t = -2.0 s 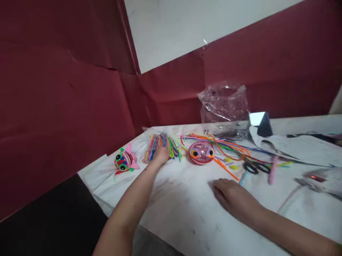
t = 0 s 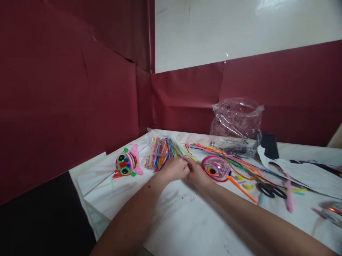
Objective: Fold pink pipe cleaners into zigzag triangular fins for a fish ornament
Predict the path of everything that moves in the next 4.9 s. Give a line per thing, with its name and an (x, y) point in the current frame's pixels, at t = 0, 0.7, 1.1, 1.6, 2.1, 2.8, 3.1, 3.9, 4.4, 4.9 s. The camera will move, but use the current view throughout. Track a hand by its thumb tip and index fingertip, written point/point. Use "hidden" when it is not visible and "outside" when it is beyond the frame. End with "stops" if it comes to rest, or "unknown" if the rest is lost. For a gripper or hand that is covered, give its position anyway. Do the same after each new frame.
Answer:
pair of pink pipe cleaners: hidden (254, 183) (272, 156) (293, 168) (245, 189) (228, 192) (238, 202) (216, 200) (227, 200) (227, 200)
left hand: (186, 167)/(186, 171) (186, 170)/(189, 164) (224, 180)/(220, 185) (211, 161)/(219, 166) (236, 178)/(234, 179) (209, 182)/(206, 193) (254, 208)/(251, 210) (233, 199)/(231, 207) (235, 199)/(237, 197) (200, 159)/(196, 156)

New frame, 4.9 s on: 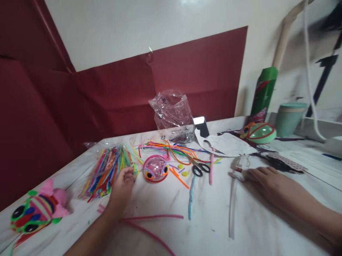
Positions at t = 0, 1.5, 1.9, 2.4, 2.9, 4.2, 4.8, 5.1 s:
clear pink fish ornament: (156, 169) (156, 169) (156, 169) (155, 170) (167, 191) (164, 193) stops
loose bunch of multicolored pipe cleaners: (175, 151) (175, 151) (175, 151) (175, 151) (175, 151) (172, 150) (169, 133) (170, 128)
left hand: (133, 173)/(132, 169) (124, 179)/(134, 170) (134, 169)/(134, 164) (151, 177)/(148, 163) (160, 215)/(158, 175) (159, 222)/(155, 174) stops

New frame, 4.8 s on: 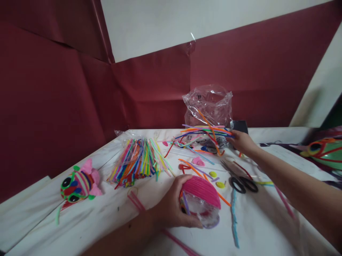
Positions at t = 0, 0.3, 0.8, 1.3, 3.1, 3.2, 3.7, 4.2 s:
clear pink fish ornament: (200, 202) (200, 202) (199, 200) (196, 196) (193, 188) (191, 189) (195, 191) (200, 187)
loose bunch of multicolored pipe cleaners: (206, 133) (207, 127) (199, 130) (202, 165) stops
white cut paper sheet: (291, 158) (291, 158) (291, 158) (291, 158) (268, 156) (270, 158) (282, 165) (282, 165)
left hand: (201, 236)/(191, 177) (201, 233)/(191, 177) (200, 228)/(190, 177) (195, 216)/(190, 175) (199, 199)/(185, 170) (199, 200)/(185, 169) (199, 209)/(187, 172) (196, 205)/(190, 176)
right hand: (227, 137)/(226, 139) (226, 134)/(227, 138) (221, 137)/(222, 140) (220, 153)/(219, 150) (272, 149)/(271, 144) unknown

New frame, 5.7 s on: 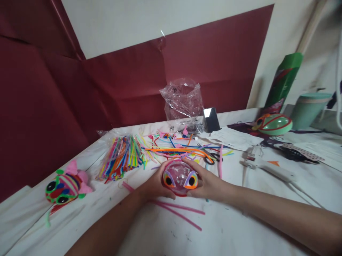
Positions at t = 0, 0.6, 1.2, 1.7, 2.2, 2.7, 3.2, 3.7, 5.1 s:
clear pink fish ornament: (180, 177) (192, 194) (191, 191) (188, 186) (187, 182) (179, 171) (183, 170) (184, 171) (185, 168)
loose bunch of multicolored pipe cleaners: (182, 151) (182, 151) (172, 131) (178, 119) (178, 122) (176, 141) (185, 148) stops
left hand: (175, 201)/(174, 161) (187, 227)/(183, 171) (186, 226)/(182, 170) (184, 216)/(177, 166) (185, 211)/(175, 164) (184, 188)/(173, 159) (168, 169)/(163, 157) (110, 163)/(110, 155) (134, 168)/(143, 159)
right hand: (186, 193)/(181, 159) (205, 175)/(193, 158) (190, 135)/(188, 137) (196, 125)/(194, 125) (193, 130)/(193, 132) (188, 150)/(184, 143) (186, 178)/(180, 160) (186, 178)/(182, 160) (187, 178)/(182, 156)

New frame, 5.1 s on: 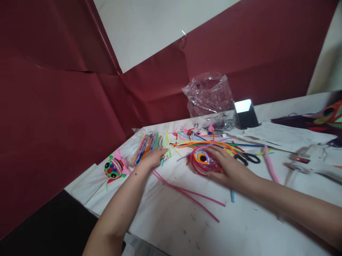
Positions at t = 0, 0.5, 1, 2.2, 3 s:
clear pink fish ornament: (206, 161) (201, 160) (196, 160) (187, 154) (166, 144)
left hand: (160, 158)/(168, 152) (207, 174)/(193, 145) (201, 173)/(188, 149) (192, 167)/(176, 144) (166, 145)/(159, 141)
right hand: (208, 170)/(204, 150) (210, 171)/(202, 152) (206, 170)/(203, 150) (231, 138)/(234, 144) (235, 140)/(235, 144)

